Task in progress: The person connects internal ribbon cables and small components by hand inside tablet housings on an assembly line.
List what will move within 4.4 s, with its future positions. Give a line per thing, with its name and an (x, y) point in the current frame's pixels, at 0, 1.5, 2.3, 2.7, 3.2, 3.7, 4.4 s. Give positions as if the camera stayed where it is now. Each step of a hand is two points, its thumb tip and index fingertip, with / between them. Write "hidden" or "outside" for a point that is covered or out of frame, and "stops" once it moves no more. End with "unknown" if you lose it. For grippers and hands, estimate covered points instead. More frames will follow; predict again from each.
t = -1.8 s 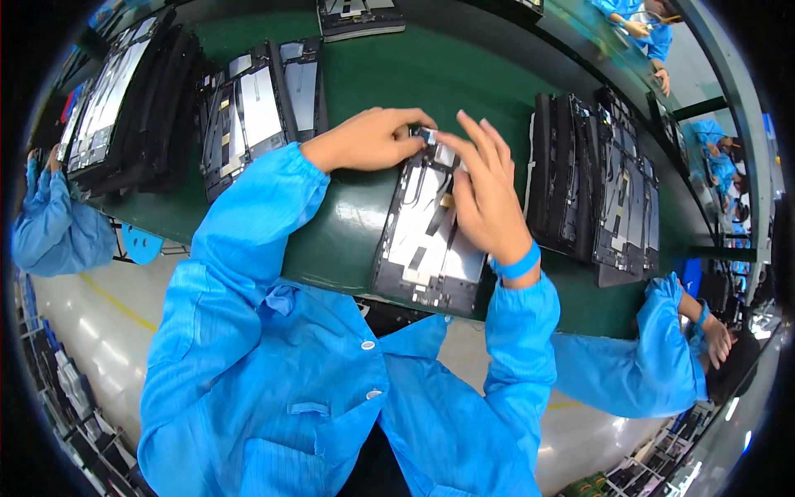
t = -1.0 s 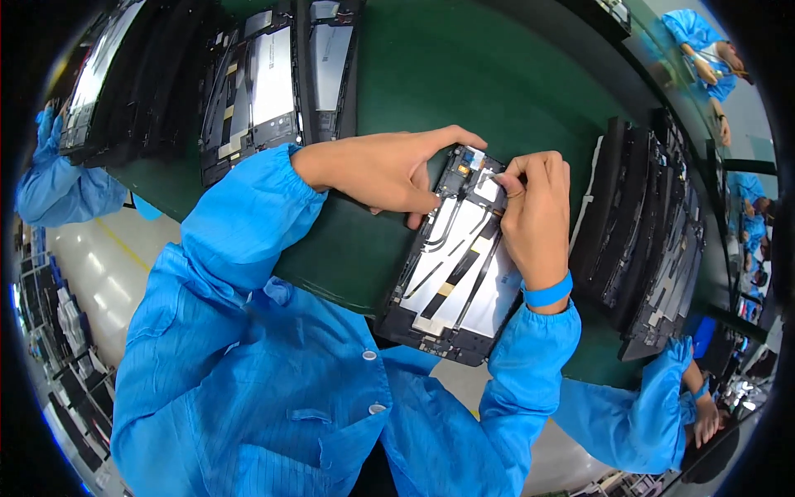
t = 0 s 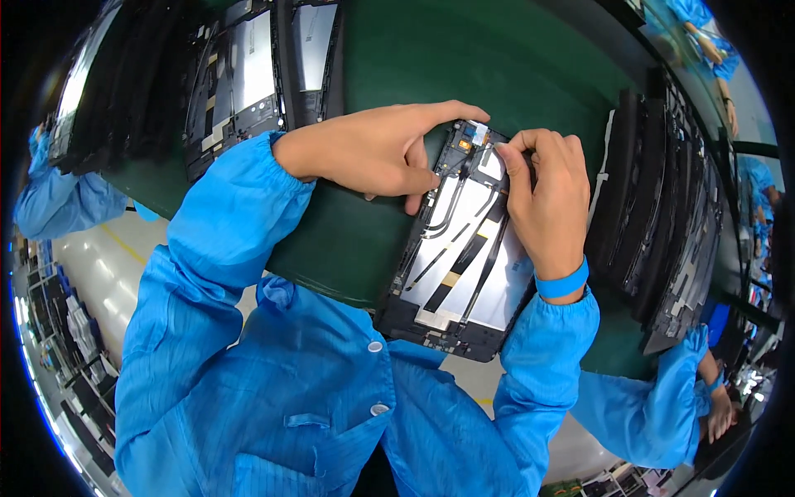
open tablet housing with ribbon cables: (462, 242) (466, 238) (446, 248) (447, 251) (452, 255) (421, 258) (435, 245)
left hand: (424, 186)/(480, 119) (432, 232)/(447, 187) (399, 210)/(424, 177) (422, 179)/(435, 166) (447, 203)/(484, 156) (444, 236)/(458, 180) (412, 236)/(402, 224)
right hand: (501, 152)/(514, 154) (486, 216)/(501, 211) (490, 217)/(504, 217) (519, 216)/(531, 225) (533, 233)/(543, 239) (503, 232)/(513, 235) (517, 232)/(524, 237)

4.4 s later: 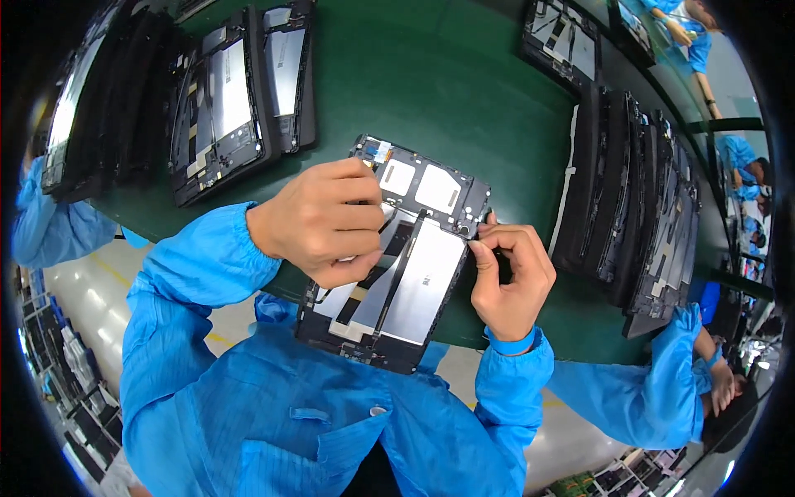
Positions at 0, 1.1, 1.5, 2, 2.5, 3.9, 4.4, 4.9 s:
open tablet housing with ribbon cables: (394, 255) (399, 255) (396, 255) (399, 257) (392, 258) (399, 254) (396, 256) (371, 261)
left hand: (369, 247)/(358, 236) (410, 247)/(440, 227) (416, 251)/(446, 230) (419, 257)/(444, 233) (408, 248)/(448, 232) (407, 252)/(441, 236) (414, 244)/(442, 234) (296, 277)/(315, 265)
right hand: (478, 236)/(486, 240) (477, 239)/(486, 239) (475, 238)/(484, 240) (479, 237)/(488, 238) (468, 204)/(475, 204) (461, 236)/(477, 178) (465, 231)/(477, 175) (411, 262)/(398, 238)

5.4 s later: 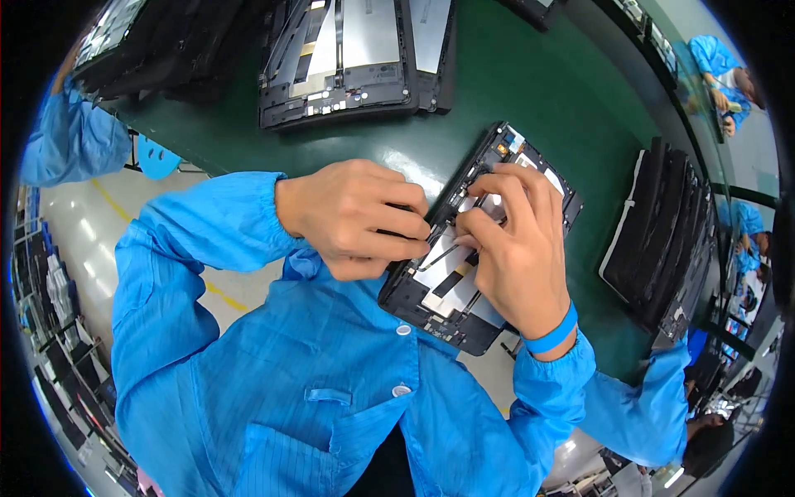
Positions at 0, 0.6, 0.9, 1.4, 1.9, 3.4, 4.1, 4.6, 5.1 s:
open tablet housing with ribbon cables: (476, 239) (475, 238) (474, 238) (470, 240) (467, 239) (459, 239) (559, 118) outside outside
left hand: (385, 249)/(415, 244) (402, 254)/(399, 244) (403, 263)/(403, 247) (424, 224)/(429, 211) (421, 222)/(423, 214) (417, 176)/(468, 166) (505, 168)/(537, 146) outside outside
right hand: (477, 240)/(474, 230) (478, 216)/(479, 199) (480, 216)/(478, 196) (481, 217)/(475, 196) (480, 216)/(475, 194) (491, 160)/(512, 149) (621, 179)/(643, 162) (569, 168)/(589, 144) (562, 164)/(581, 141)

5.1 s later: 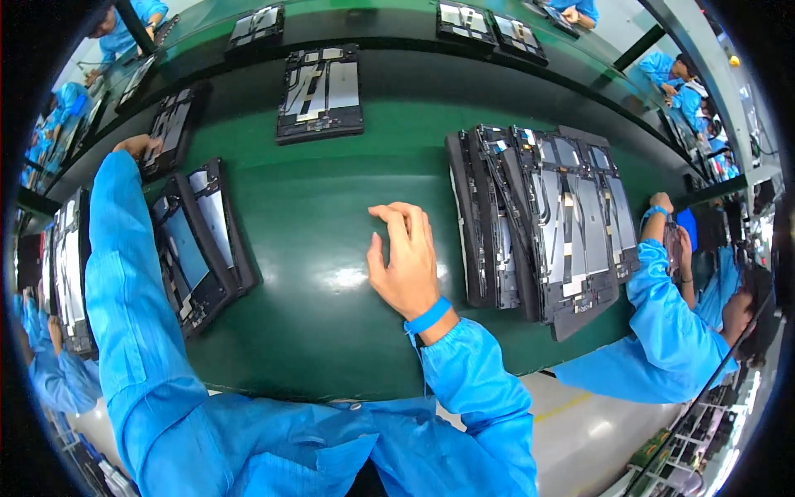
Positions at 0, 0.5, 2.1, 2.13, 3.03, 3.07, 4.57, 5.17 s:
open tablet housing with ribbon cables: (173, 127) (170, 114) (353, 357) (352, 355) (356, 353) (356, 353) (358, 355) (366, 351)
left hand: (167, 142)/(161, 155) (164, 104)/(165, 115) (313, 324)/(315, 287) (314, 325)/(315, 287) (316, 327)/(313, 298) (315, 327)/(313, 298) (339, 338)/(321, 316) (366, 358)/(341, 310)
right hand: (382, 239)/(379, 211) (373, 237)/(370, 209) (346, 289)/(350, 281) (346, 289)/(349, 281) (362, 318)/(365, 310) (362, 319)/(365, 311) (390, 322)/(388, 316) (410, 328)/(421, 325)

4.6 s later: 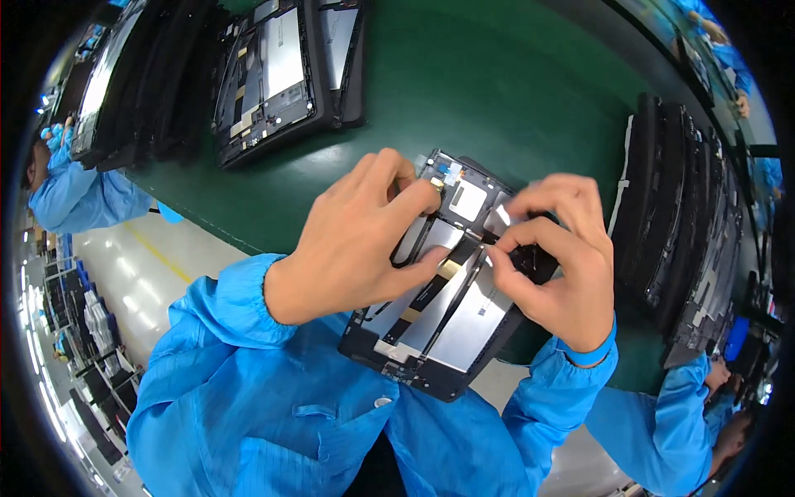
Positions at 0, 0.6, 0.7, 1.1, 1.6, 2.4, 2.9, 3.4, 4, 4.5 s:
open tablet housing with ribbon cables: (441, 278) (453, 278) (452, 280) (454, 280) stops
left hand: (430, 247)/(427, 208) (447, 286)/(456, 211) (448, 291)/(457, 210) (438, 323)/(465, 295) (431, 323)/(471, 311) (460, 300)/(497, 270) (449, 307)/(506, 263) (456, 307)/(509, 267) (457, 303)/(504, 268) (456, 303)/(501, 267)
right hand: (510, 256)/(516, 247) (523, 274)/(535, 276) (525, 278)/(537, 281) (523, 283)/(533, 283) (523, 282)/(535, 287) (523, 281)/(536, 286) (522, 281)/(534, 284) (526, 286)/(535, 280) (533, 248)/(544, 250) (536, 281)/(544, 282)

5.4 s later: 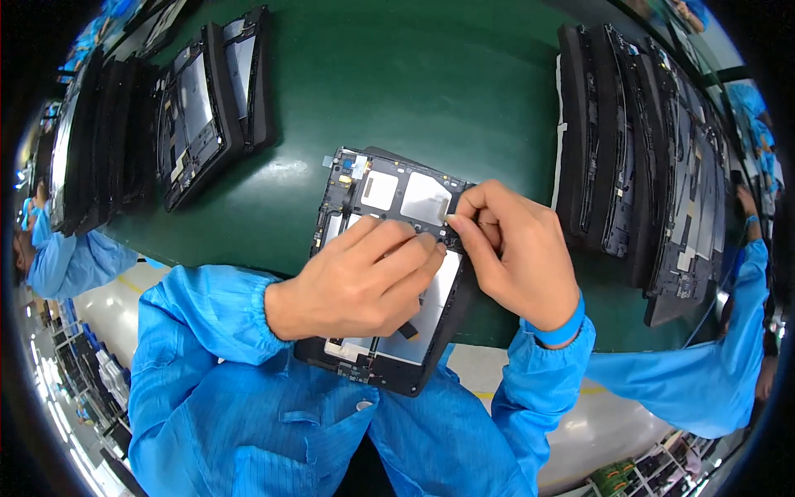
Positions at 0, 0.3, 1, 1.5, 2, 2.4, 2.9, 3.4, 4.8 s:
open tablet housing with ribbon cables: (385, 268) (385, 269) (391, 269) (393, 267) (398, 267) (389, 277) (369, 275) stops
left hand: (402, 290)/(432, 250) (398, 288)/(420, 257) (410, 286)/(426, 258) (410, 287)/(436, 256) (413, 283)/(444, 249) (391, 250)/(417, 228) (294, 311)/(302, 299) (313, 310)/(310, 297) (317, 268)/(316, 259)
right hand: (461, 221)/(472, 218) (448, 216)/(465, 208) (469, 245)/(463, 182) (461, 247)/(462, 181) (462, 242)/(464, 180) (466, 244)/(471, 180) (363, 305)/(345, 287) (353, 272)/(343, 255) (370, 211)/(360, 206)

